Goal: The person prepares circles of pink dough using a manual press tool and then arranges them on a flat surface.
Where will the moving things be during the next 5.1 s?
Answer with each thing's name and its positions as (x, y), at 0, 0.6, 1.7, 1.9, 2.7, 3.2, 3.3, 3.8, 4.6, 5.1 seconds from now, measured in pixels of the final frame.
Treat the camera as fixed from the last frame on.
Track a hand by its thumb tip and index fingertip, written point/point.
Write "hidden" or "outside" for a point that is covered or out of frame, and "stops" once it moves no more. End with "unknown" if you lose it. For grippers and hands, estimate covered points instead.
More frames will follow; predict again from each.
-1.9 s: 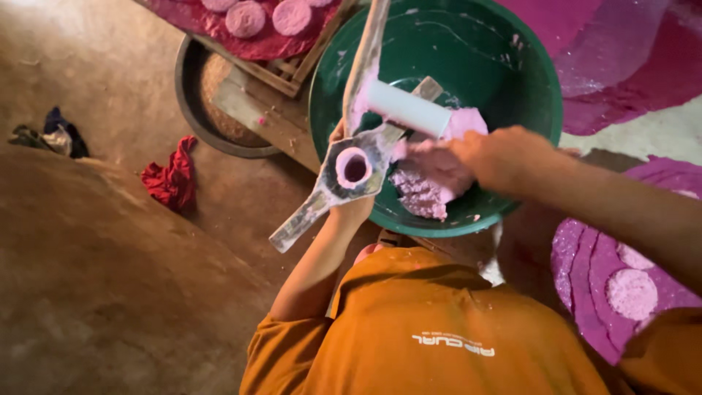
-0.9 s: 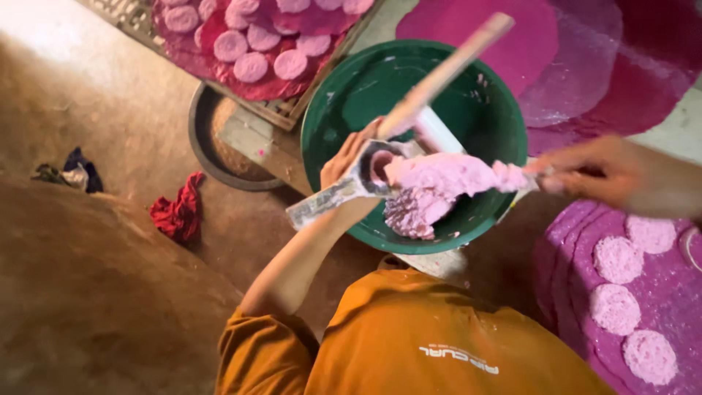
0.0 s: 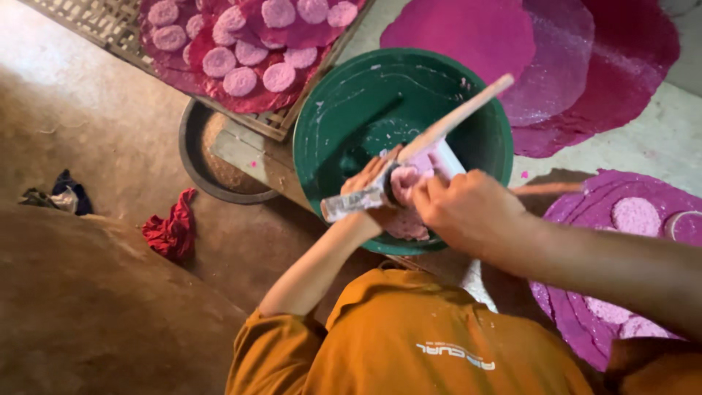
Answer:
wooden press half with brass barrel: (393, 187) (384, 191) (373, 180) (324, 158) (333, 120) (490, 229) (502, 234) (639, 329) outside outside
wooden press half with white plunger: (433, 137) (434, 141) (412, 117) (337, 92) (346, 62) (622, 169) (683, 200) outside outside outside
wooden-handled dough spatula: (532, 190) (529, 186) (525, 205) (437, 147) (403, 186) (387, 188) stops
thin plastic ring mold: (687, 233) (687, 233) (687, 233) (687, 233) (687, 233) (687, 233) (687, 233) (687, 233) (687, 233) (591, 206)
stack of round purple mats: (623, 263) (623, 263) (623, 263) (623, 263) (623, 263) (623, 263) (623, 263) (623, 263) (584, 267) (593, 273)
left hand: (412, 190)/(406, 160) (413, 199)/(405, 152) (386, 180)/(372, 138) (339, 138)/(355, 132) (352, 128)/(339, 109) (492, 267)/(512, 250) (513, 272)/(532, 240) (634, 366)/(656, 342) (531, 179)/(535, 170) (527, 230)/(559, 212)
right hand: (444, 202)/(441, 190) (430, 208)/(430, 198) (431, 202)/(434, 193) (490, 182)/(466, 148) (433, 209)/(424, 190) (662, 195)/(656, 122) outside/(679, 155) (683, 386)/outside outside outside

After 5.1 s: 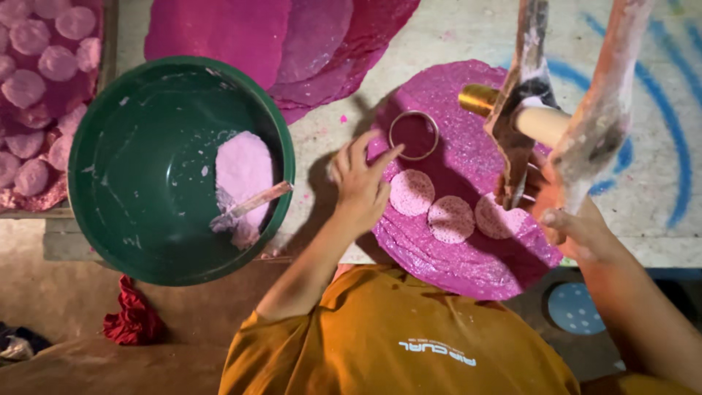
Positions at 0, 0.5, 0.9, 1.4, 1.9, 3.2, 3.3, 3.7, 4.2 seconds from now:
wooden press half with brass barrel: (513, 112) (406, 179) (421, 156) (399, 124) (407, 118) (421, 101) (446, 101) (543, 134) (611, 167)
wooden press half with white plunger: (587, 137) (463, 162) (482, 120) (430, 102) (438, 97) (473, 103) (504, 108) (591, 162) (657, 210)
thin plastic ring mold: (414, 135) (395, 144) (395, 144) (395, 144) (395, 144) (395, 144) (395, 144) (406, 140) (462, 147)
left hand: (382, 183)/(396, 152) (328, 98)/(387, 79) (350, 84)/(366, 58) (314, 55)/(338, 47) (339, 47)/(357, 44) (349, 53)/(369, 49) (384, 111)/(374, 97) (420, 166)/(390, 109) (447, 177)/(444, 159)
right hand: (546, 217)/(520, 148) (510, 201)/(449, 215) (530, 152)/(497, 171) (471, 122)/(464, 144) (469, 118)/(471, 156) (499, 143)/(473, 156) (526, 156)/(485, 154) (601, 209)/(542, 151) (659, 246)/(625, 183)

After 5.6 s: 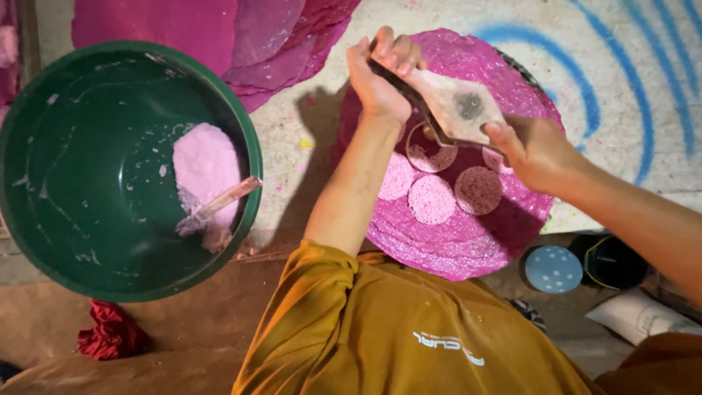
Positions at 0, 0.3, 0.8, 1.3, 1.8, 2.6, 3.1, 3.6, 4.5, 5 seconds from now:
wooden press half with brass barrel: (437, 126) (437, 139) (448, 131) (459, 114) (559, 133) (605, 162) (405, 305) outside (102, 318) (95, 319)
wooden press half with white plunger: (463, 108) (462, 119) (473, 109) (494, 104) (593, 135) (639, 167) (446, 330) outside (26, 256) (14, 266)
wooden-handled dough spatula: (219, 203) (219, 203) (219, 203) (219, 203) (219, 203) (219, 203) (219, 203) (219, 203) (235, 224) (230, 186)
thin plastic ring mold: (431, 147) (431, 147) (431, 147) (431, 147) (433, 151) (476, 105) (476, 129) stops
left hand: (367, 38)/(382, 57) (372, 53)/(384, 70) (383, 42)/(396, 60) (406, 97)/(416, 102) (422, 179)/(446, 110) (470, 144)/(496, 56) (440, 302)/(439, 274) outside (117, 287)/(74, 284) (91, 294)/(23, 293)
right hand: (491, 125)/(495, 140) (494, 136)/(505, 171) (501, 125)/(506, 140) (524, 130)/(513, 147) (595, 189)/(540, 163) (626, 213)/(573, 184) (492, 344)/(495, 276) outside (251, 231)/(229, 225) (234, 195)/(231, 189)

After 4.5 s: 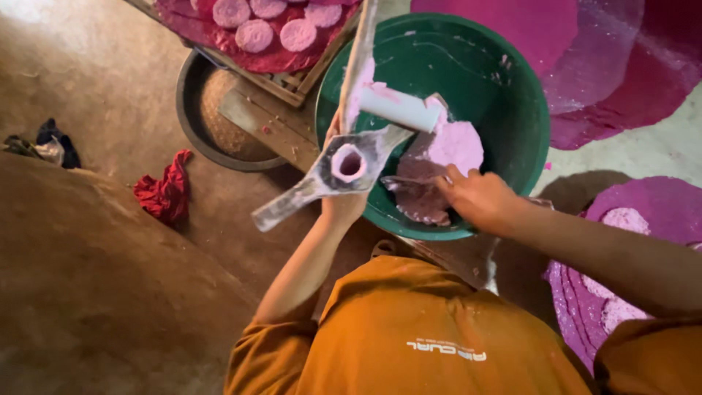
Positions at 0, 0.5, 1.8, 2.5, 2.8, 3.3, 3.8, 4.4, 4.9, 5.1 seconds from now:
wooden press half with brass barrel: (348, 165) (366, 161) (397, 180) (388, 155) (345, 128) (370, 121) (378, 145) (374, 163) (377, 159) (395, 161)
wooden press half with white plunger: (364, 93) (376, 93) (459, 134) (420, 80) (357, 66) (378, 56) (412, 78) (416, 110) (419, 105) (450, 107)
wooden-handled dough spatula: (439, 183) (454, 158) (466, 200) (410, 100) (438, 161) (435, 186) (477, 166) (481, 169) (480, 180) (456, 169)
left hand: (375, 155)/(361, 131) (384, 145)/(356, 111) (432, 211)/(418, 158) (417, 148)/(409, 146) (375, 134)/(363, 110) (388, 128)/(377, 95) (391, 136)/(378, 104) (396, 173)/(396, 133) (398, 169)/(399, 128) (414, 173)/(417, 130)
right hand: (457, 196)/(447, 180) (464, 165)/(463, 160) (518, 219)/(500, 201) (473, 182)/(447, 115) (501, 216)/(479, 171) (472, 209)/(461, 181) (506, 184)/(495, 165) (541, 178)/(520, 156) (520, 197)/(517, 184) (478, 185)/(474, 170)

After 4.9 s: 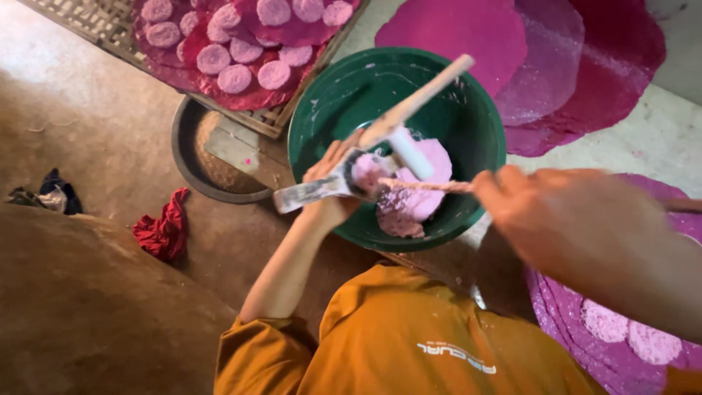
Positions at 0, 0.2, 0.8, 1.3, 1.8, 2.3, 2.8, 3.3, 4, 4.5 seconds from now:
wooden press half with brass barrel: (360, 176) (377, 176) (347, 142) (336, 125) (504, 240) (666, 344) (675, 318) outside outside outside
wooden press half with white plunger: (395, 121) (425, 121) (364, 75) (348, 62) (633, 186) outside outside outside outside outside
wooden-handled dough spatula: (461, 188) (437, 178) (403, 182) (408, 192) (372, 174) stops
thin plastic ring mold: (681, 254) (681, 254) (681, 254) (681, 254) (681, 254) (681, 254) (681, 254) (681, 254) (627, 277) (636, 270)
stack of round purple mats: (620, 296) (620, 296) (620, 296) (620, 296) (620, 296) (620, 296) (644, 277) (585, 268) (557, 226) (557, 226)
left hand: (381, 183)/(378, 144) (397, 186)/(395, 145) (368, 142)/(356, 117) (365, 129)/(351, 103) (501, 273)/(524, 240) (688, 394)/(683, 361) (627, 329)/(649, 284) (520, 240)/(522, 215) (639, 257)/(650, 256) (629, 260)/(647, 260)
right hand: (495, 203)/(491, 191) (455, 195)/(450, 180) (431, 210)/(420, 181) (435, 217)/(424, 191) (669, 225)/(678, 148) outside outside outside outside outside

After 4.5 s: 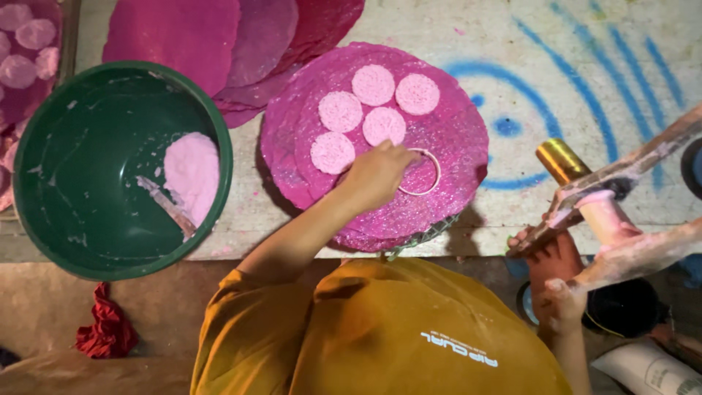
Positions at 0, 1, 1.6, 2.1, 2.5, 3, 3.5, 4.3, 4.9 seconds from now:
wooden press half with brass barrel: (581, 192) (415, 215) (373, 180) (375, 182) (350, 176) (362, 168) (361, 166) (558, 159) (601, 163)
wooden press half with white plunger: (625, 255) (483, 195) (404, 152) (402, 155) (378, 156) (392, 144) (405, 158) (621, 188) (662, 201)
thin plastic ring mold: (417, 171) (394, 189) (394, 189) (394, 189) (394, 189) (394, 189) (394, 189) (404, 189) (435, 167)
left hand: (396, 171)/(413, 161) (357, 163)/(381, 125) (281, 152)/(296, 131) (288, 146)/(307, 138) (258, 135)/(283, 126) (286, 122)/(299, 117) (295, 128)/(325, 117) (395, 209)/(390, 179) (452, 199)/(411, 143)
right hand: (551, 280)/(548, 217) (548, 207)/(495, 240) (442, 151)/(452, 178) (435, 156)/(464, 189) (418, 164)/(441, 184) (427, 150)/(452, 182) (445, 173)/(431, 185) (633, 228)/(557, 188) (669, 244)/(590, 205)

